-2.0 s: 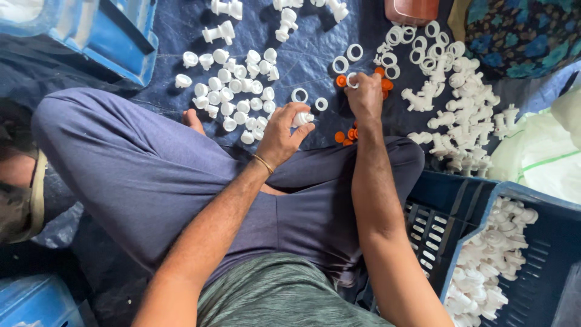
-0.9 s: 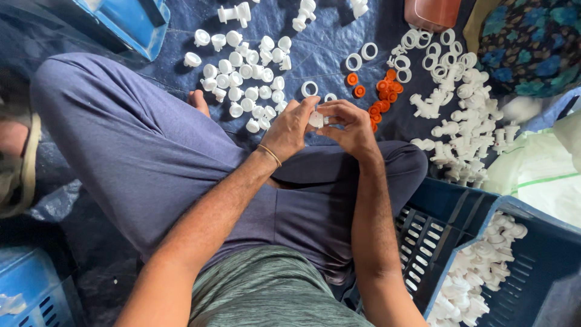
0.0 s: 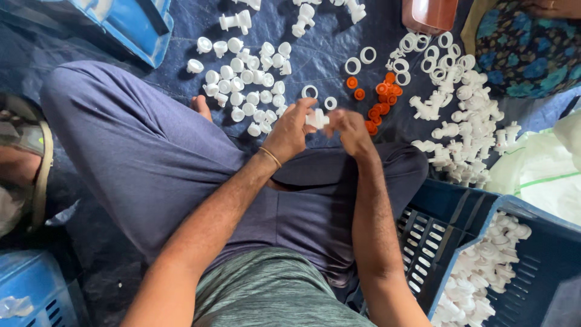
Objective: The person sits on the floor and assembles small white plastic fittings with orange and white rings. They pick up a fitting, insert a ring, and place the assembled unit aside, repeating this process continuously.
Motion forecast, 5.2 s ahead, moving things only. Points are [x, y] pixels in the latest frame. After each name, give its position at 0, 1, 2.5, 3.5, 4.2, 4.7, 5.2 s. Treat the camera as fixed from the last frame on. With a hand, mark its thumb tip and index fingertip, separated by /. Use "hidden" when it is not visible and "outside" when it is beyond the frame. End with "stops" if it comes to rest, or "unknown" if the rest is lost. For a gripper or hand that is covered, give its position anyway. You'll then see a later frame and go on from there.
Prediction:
white plastic tap fitting: [316, 119] [306, 128] [423, 98] hidden hidden hidden hidden
white plastic tap fitting: hidden hidden hidden [295, 111] [291, 108] [286, 94] [270, 83]
orange washer: [351, 83] [351, 83] [351, 83] [306, 105] [294, 104] [286, 91] [274, 82]
left hand: [311, 125]/[313, 99] [309, 134]/[306, 119] [286, 67]/[281, 35] [298, 119]/[299, 102] [298, 114]/[301, 97] [289, 92]/[296, 91] [271, 68]/[277, 75]
right hand: [339, 110]/[325, 123] [314, 109]/[311, 118] [432, 112]/[411, 104] [310, 108]/[314, 103] [313, 118]/[298, 105] [345, 92]/[346, 87] [281, 118]/[289, 109]

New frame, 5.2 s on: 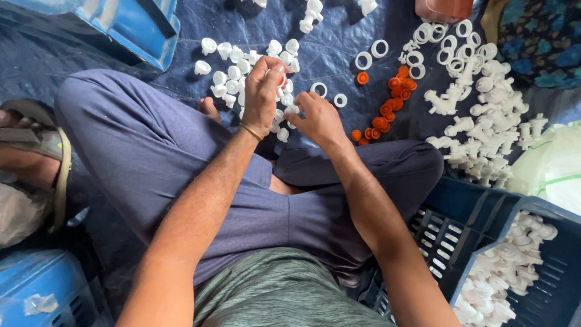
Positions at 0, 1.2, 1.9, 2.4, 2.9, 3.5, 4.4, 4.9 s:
white plastic tap fitting: [278, 82] [306, 94] [309, 95] [315, 96] [320, 110] [322, 108] [325, 121] [317, 111]
white plastic ring: [363, 61] [363, 61] [363, 60] [334, 97] [326, 109] [327, 108] [331, 122] [322, 110]
orange washer: [281, 81] [310, 92] hidden hidden hidden hidden hidden hidden
white plastic cap: [291, 111] [317, 91] [315, 95] [322, 95] hidden hidden hidden hidden
left hand: [278, 66]/[284, 73] [317, 106]/[314, 84] [317, 106]/[315, 87] [315, 106]/[322, 81] [318, 114]/[322, 89] [318, 114]/[324, 84] [316, 127]/[326, 94] [316, 118]/[319, 86]
right hand: [290, 116]/[299, 107] [326, 91]/[327, 89] [353, 70]/[364, 60] [328, 110]/[335, 86] [325, 108]/[328, 106] [346, 94]/[331, 108] [336, 106]/[330, 114] [322, 109]/[323, 106]

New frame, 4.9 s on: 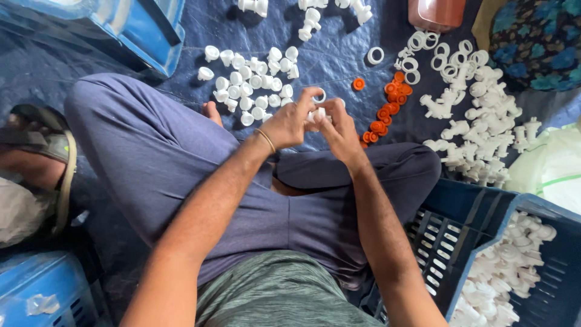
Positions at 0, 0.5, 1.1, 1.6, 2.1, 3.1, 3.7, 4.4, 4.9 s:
white plastic tap fitting: [316, 115] [311, 123] [329, 112] hidden hidden hidden hidden hidden hidden
white plastic tap fitting: hidden hidden hidden hidden hidden [300, 99] [306, 106] [304, 104] [285, 90]
orange washer: [359, 84] [359, 84] [359, 84] [359, 84] [359, 84] [313, 95] [313, 101] [308, 103] [285, 88]
white plastic tap fitting: [309, 24] [309, 24] [309, 24] [309, 24] [265, 39] [260, 38] stops
left hand: [315, 123]/[318, 91] [320, 131]/[317, 93] [320, 126]/[334, 95] [364, 44]/[371, 9] [307, 55]/[310, 43] [310, 107]/[301, 92] [312, 115]/[314, 96] [308, 113]/[311, 96] [299, 100]/[288, 85]
right hand: [321, 114]/[322, 111] [322, 111]/[323, 115] [344, 97]/[335, 104] [452, 112]/[435, 109] [387, 88]/[385, 89] [319, 99]/[319, 94] [319, 104]/[319, 100] [323, 112]/[311, 103] [295, 131]/[294, 119]

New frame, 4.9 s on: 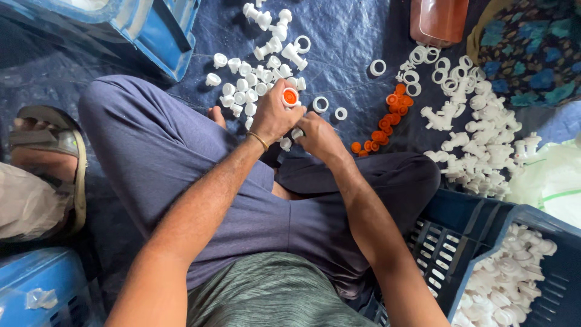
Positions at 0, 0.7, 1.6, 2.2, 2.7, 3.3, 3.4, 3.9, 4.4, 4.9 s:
white plastic tap fitting: [290, 98] [294, 109] [304, 114] [312, 114] [313, 106] [314, 114] [317, 119] [316, 115] [315, 118] [318, 119]
white plastic ring: [378, 67] [378, 67] [378, 67] [378, 67] [360, 79] [320, 112] [322, 118] stops
orange washer: [290, 96] [294, 108] [306, 113] hidden hidden hidden hidden hidden hidden hidden
white plastic cap: [297, 134] [308, 119] [319, 105] [318, 114] [319, 106] hidden hidden hidden hidden hidden
left hand: [303, 109]/[292, 94] [300, 113]/[297, 105] [313, 122]/[301, 100] [318, 125]/[316, 106] [314, 119]/[316, 97] [310, 120]/[318, 92] [312, 122]/[322, 93] [310, 121]/[319, 91] [312, 124]/[317, 93] [317, 127]/[314, 102]
right hand: [298, 139]/[298, 127] [306, 124]/[304, 114] [324, 110]/[325, 103] [349, 89]/[355, 79] [354, 85]/[362, 79] [322, 119]/[320, 108] [325, 113]/[321, 120] [347, 113]/[326, 113] [323, 116]/[320, 115] [321, 115]/[320, 112]

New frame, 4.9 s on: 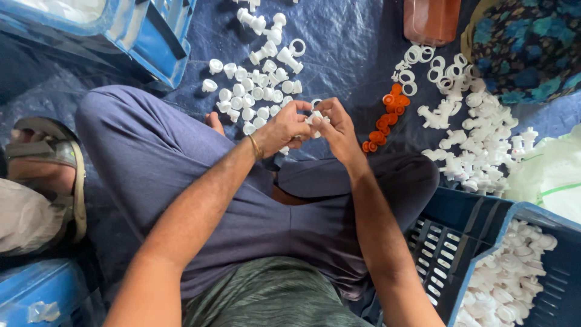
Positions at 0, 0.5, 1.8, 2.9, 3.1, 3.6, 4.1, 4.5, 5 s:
white plastic tap fitting: [290, 60] [290, 60] [288, 105] [304, 117] [302, 116] [297, 104] [267, 83] [272, 84] [279, 86]
orange washer: hidden hidden hidden [310, 113] [308, 112] [298, 102] [266, 78] [272, 79] [278, 83]
left hand: [314, 129]/[311, 104] [313, 123]/[316, 85] [290, 110]/[286, 91] [315, 130]/[320, 106] [314, 129]/[319, 108] [304, 111]/[307, 94] [268, 75]/[277, 72] [277, 79]/[284, 75] [288, 84]/[291, 80]
right hand: [318, 117]/[317, 114] [331, 103]/[325, 112] [384, 95]/[387, 89] [313, 121]/[315, 114] [312, 122]/[311, 115] [333, 110]/[327, 101] [324, 113]/[326, 106] [283, 116]/[296, 109] [300, 109]/[304, 108]

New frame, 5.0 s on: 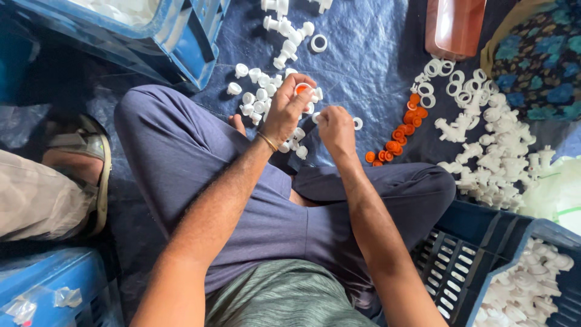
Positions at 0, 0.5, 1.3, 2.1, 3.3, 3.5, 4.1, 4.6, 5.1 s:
white plastic tap fitting: [303, 93] [322, 117] [306, 97] [320, 102] [326, 123] [321, 121] [319, 115] [318, 141] [329, 145]
white plastic ring: [338, 114] [338, 114] [338, 114] [357, 111] [334, 123] [327, 122] [323, 117] [327, 142] [337, 144]
white plastic cap: [318, 118] [332, 114] [315, 95] [329, 99] hidden hidden hidden hidden hidden
left hand: [312, 91]/[315, 88] [336, 127]/[332, 107] [314, 100]/[311, 90] [329, 111]/[326, 87] [320, 131]/[325, 119] [318, 125]/[322, 110] [316, 127]/[317, 108] [316, 148]/[317, 137] [326, 150]/[328, 133]
right hand: [319, 116]/[323, 115] [341, 118]/[344, 116] [360, 116]/[369, 105] [354, 118]/[359, 98] [335, 134]/[335, 118] [329, 133]/[329, 117] [325, 108]/[323, 107] [326, 152]/[329, 135] [341, 125]/[335, 137]

